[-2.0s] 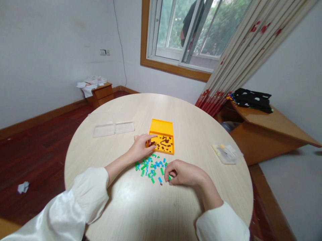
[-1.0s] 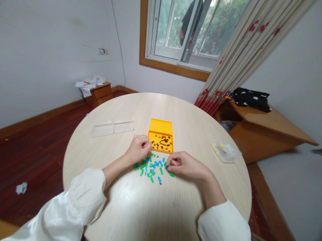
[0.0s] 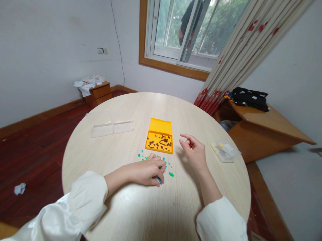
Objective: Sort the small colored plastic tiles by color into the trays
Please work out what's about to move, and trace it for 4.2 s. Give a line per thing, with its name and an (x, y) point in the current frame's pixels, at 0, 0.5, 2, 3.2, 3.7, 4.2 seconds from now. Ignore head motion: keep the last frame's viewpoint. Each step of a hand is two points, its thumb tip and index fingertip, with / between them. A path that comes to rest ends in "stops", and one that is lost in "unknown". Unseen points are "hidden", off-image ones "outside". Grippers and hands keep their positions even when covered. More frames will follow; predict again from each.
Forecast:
left hand: (162, 186)/(163, 187) (163, 164)/(164, 166) (149, 142)/(147, 144) (151, 145)/(147, 149) (150, 144)/(147, 148) (148, 143)/(148, 144)
right hand: (180, 139)/(179, 136) (180, 140)/(177, 136) (172, 180)/(174, 178) (156, 175)/(153, 174) (162, 165)/(161, 168) (165, 169)/(154, 166)

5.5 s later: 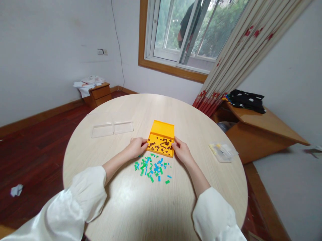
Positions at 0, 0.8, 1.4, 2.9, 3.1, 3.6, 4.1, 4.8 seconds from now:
yellow hinged plastic case: (161, 141) (163, 143) (161, 144) (193, 134) (193, 135) (197, 135) stops
clear plastic tray: (123, 127) (123, 127) (123, 127) (126, 128) (135, 129) (151, 134) stops
left hand: (148, 144)/(150, 148) (148, 144)/(151, 147) (145, 142)/(152, 144) (136, 137)/(132, 128) (140, 140)/(141, 131) (147, 143)/(152, 134) (142, 139)/(144, 141) (140, 150)/(144, 150)

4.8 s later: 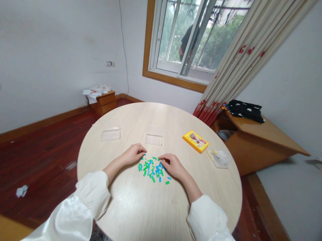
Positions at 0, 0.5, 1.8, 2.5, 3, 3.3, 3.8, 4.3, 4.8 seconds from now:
small blue tile: hidden hidden hidden (161, 161) (169, 156) (168, 155) (156, 151) (154, 141) (152, 139)
left hand: (143, 153)/(147, 153) (142, 154)/(146, 156) (144, 152)/(145, 153) (146, 150)/(148, 150) (146, 148)/(144, 153) (147, 148)/(145, 152) (156, 154)/(155, 152) (153, 142)/(154, 143) (151, 139)/(153, 138)
right hand: (161, 161)/(157, 160) (161, 160)/(157, 160) (163, 160)/(158, 159) (162, 161)/(161, 163) (169, 152)/(168, 159) (168, 151)/(169, 159) (157, 151)/(156, 154) (161, 152)/(158, 152) (164, 162)/(162, 163)

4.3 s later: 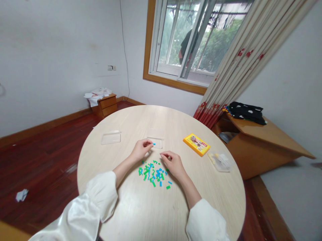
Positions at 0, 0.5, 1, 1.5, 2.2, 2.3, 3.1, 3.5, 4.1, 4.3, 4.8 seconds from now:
tiny blue tile: hidden hidden (167, 169) (168, 167) (153, 139) stops
tiny blue tile: hidden hidden hidden hidden hidden hidden (161, 159) (162, 143) (158, 142) stops
left hand: (154, 146)/(154, 146) (151, 142)/(153, 141) (151, 149)/(152, 150) (148, 155)/(149, 156) (147, 152)/(148, 153) (148, 153)/(148, 154) (149, 154)/(149, 156) (146, 150)/(148, 147) stops
right hand: (161, 155)/(158, 156) (164, 166)/(162, 167) (168, 172)/(166, 170) (168, 165)/(168, 167) (163, 142)/(159, 140) (161, 151)/(158, 150) (161, 159)/(160, 159) (163, 143)/(161, 143) (166, 153)/(163, 153) (165, 155)/(163, 155) (164, 158)/(162, 159)

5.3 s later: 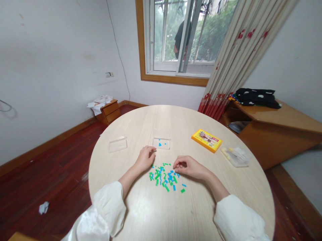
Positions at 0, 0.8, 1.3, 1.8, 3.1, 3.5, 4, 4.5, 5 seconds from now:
small blue tile: hidden (173, 172) (172, 152) (162, 144) stops
pinch of blue tiles: hidden hidden hidden hidden (171, 175) (171, 175) (170, 173) (170, 172) (169, 168)
left hand: (153, 154)/(156, 150) (152, 153)/(156, 150) (152, 152)/(156, 149) (152, 152)/(155, 150) (155, 153)/(152, 158) stops
right hand: (174, 170)/(173, 171) (175, 172)/(169, 174) (172, 153)/(170, 152) (170, 140)/(166, 138) (171, 176)/(167, 176) (172, 171)/(168, 175) (172, 174)/(167, 175) (171, 174)/(166, 175) (170, 169)/(166, 169)

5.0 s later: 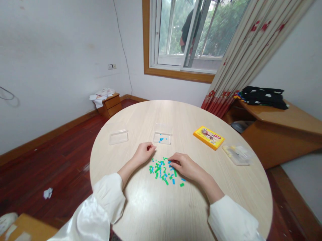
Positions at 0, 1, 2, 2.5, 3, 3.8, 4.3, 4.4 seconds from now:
clear plastic tray: (163, 138) (163, 138) (163, 138) (163, 138) (163, 138) (162, 138) (175, 141) (175, 141)
pinch of blue tiles: (170, 163) (169, 162) (168, 140) (165, 140) stops
small blue tile: hidden hidden hidden (149, 142) (150, 142) (169, 142) stops
left hand: (155, 147)/(153, 152) (156, 148)/(153, 153) (155, 147)/(153, 152) (150, 143)/(151, 143) (149, 142)/(150, 143) (154, 140)/(155, 137) (161, 141)/(163, 140) (155, 140)/(157, 139)
right hand: (170, 164)/(166, 163) (170, 163)/(166, 162) (170, 141)/(166, 141) (170, 138)/(166, 137) (175, 149)/(171, 149) (178, 153)/(173, 153) (177, 156)/(172, 157) (177, 157)/(172, 157)

